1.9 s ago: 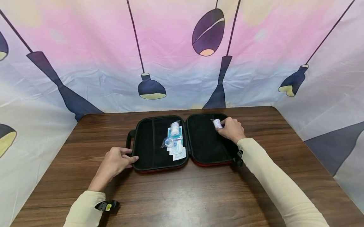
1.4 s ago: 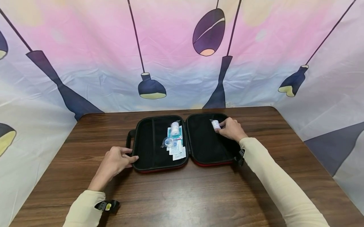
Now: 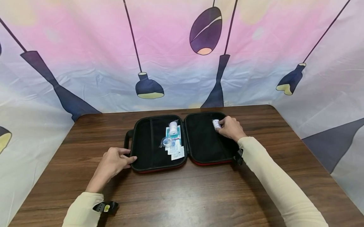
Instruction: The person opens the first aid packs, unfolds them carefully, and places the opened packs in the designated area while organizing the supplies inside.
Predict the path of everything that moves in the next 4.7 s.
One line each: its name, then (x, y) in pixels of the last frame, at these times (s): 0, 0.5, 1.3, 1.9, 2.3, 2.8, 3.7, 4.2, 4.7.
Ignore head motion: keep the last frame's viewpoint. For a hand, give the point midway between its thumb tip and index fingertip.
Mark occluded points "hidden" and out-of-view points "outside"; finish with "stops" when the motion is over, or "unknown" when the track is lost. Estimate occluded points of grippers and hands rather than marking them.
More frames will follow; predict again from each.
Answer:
white wrapped gauze roll: (217, 124) (216, 126) (211, 127) (208, 127) stops
white wrapped gauze roll: (173, 127) (173, 127) (173, 127) (173, 127) (173, 127) (173, 127) (172, 128) (176, 124) (189, 124)
right hand: (213, 125) (213, 124) (212, 125) (201, 121) (183, 122) (171, 123) (167, 127) (172, 123) (185, 123)

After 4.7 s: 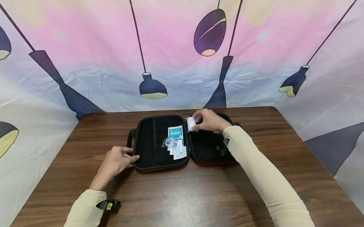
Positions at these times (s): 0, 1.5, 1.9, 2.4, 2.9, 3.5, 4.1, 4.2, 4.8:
white wrapped gauze roll: (192, 124) (227, 135) (224, 134) (221, 134) (219, 135) stops
right hand: (188, 123) (225, 134) (221, 133) (219, 133) (218, 131) (218, 133) (218, 128) (216, 127) (191, 134)

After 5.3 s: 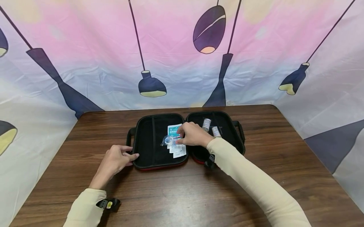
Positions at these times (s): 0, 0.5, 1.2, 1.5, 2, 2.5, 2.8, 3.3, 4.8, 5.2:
tape roll in clear wrapper: (168, 141) (168, 140) (170, 137) (177, 134) (194, 132) (217, 136) (228, 138) (233, 140) (219, 143) (219, 143)
right hand: (171, 139) (166, 144) (168, 139) (175, 136) (193, 134) (216, 138) (227, 140) (233, 141) (224, 143) (226, 140)

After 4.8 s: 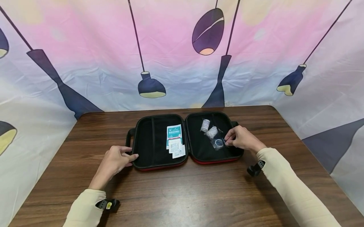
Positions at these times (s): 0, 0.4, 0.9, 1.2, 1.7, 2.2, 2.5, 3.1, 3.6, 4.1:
left hand: (129, 154) (130, 153) (128, 153) (133, 150) (150, 143) (160, 141) (162, 139) (166, 140) (165, 138) (164, 134)
right hand: (222, 143) (225, 140) (231, 136) (233, 137) stops

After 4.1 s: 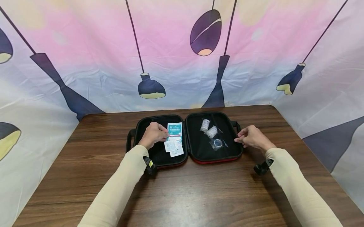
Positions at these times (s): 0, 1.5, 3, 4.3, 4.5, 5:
teal and white packet: (175, 134) (148, 129) (159, 133) stops
left hand: (164, 134) (134, 129) (145, 133) (154, 136) (158, 137) (165, 138)

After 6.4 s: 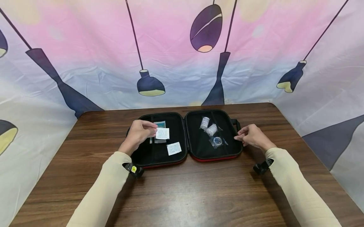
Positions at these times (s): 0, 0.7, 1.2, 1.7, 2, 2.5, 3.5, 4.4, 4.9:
small white square sachet: (163, 134) (146, 141) (145, 144) (153, 145) (156, 145) (158, 145) hidden hidden hidden
left hand: (152, 129) (134, 136) (134, 139) (142, 141) (145, 141) (146, 139) (162, 145) (167, 144) (158, 140)

